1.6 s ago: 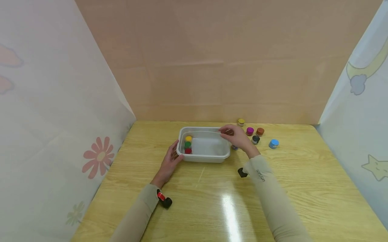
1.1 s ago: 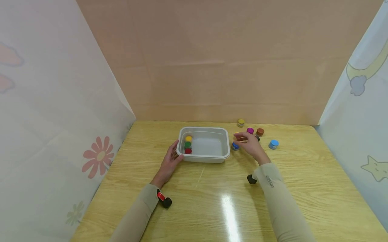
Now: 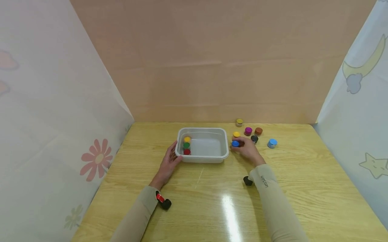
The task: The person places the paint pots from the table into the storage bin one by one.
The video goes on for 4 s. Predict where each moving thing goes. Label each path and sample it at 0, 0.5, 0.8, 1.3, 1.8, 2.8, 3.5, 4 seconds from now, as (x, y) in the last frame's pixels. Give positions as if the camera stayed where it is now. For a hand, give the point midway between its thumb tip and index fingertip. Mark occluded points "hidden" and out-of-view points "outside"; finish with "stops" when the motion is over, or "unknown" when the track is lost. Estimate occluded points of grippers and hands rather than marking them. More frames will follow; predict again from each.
dark blue paint pot: (235, 145) (238, 141) (238, 136) (237, 130) (237, 127) (215, 130) (205, 132) (202, 135)
right hand: (236, 144) (238, 141) (238, 135) (238, 128) (238, 126) (216, 129) (206, 130) (203, 133)

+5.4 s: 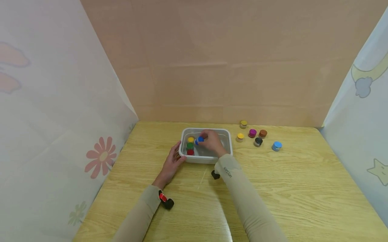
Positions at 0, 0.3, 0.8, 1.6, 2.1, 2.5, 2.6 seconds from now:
right hand: (201, 141) (201, 142) (201, 142) (201, 141) (209, 135) (225, 129) (227, 129)

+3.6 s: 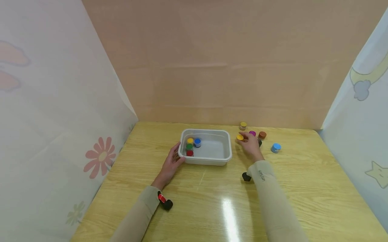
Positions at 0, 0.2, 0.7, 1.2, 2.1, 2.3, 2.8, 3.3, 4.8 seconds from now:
yellow paint pot: (240, 138) (239, 139) (240, 137) (240, 127) (222, 126) (216, 128) (205, 139) (200, 145) (197, 148)
right hand: (243, 137) (242, 139) (242, 136) (242, 126) (223, 124) (216, 128) (207, 137) (202, 146) (200, 148)

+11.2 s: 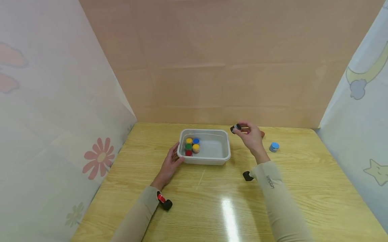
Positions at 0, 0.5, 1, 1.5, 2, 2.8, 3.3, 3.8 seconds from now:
black paint pot: (235, 128) (213, 134) (199, 145) (197, 150) stops
right hand: (239, 127) (216, 133) (202, 144) (199, 151) (199, 153) (201, 152) (214, 141) (255, 129)

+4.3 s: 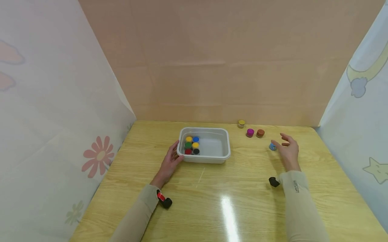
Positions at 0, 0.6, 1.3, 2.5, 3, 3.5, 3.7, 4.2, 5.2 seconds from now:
light blue paint pot: (273, 146) (274, 145) (275, 145) (277, 145) (277, 145) (277, 144) (277, 143) (279, 138) (272, 136)
right hand: (282, 137) (277, 144) (279, 144) (283, 143) (283, 143) (284, 142) (286, 141) (287, 136) (274, 134)

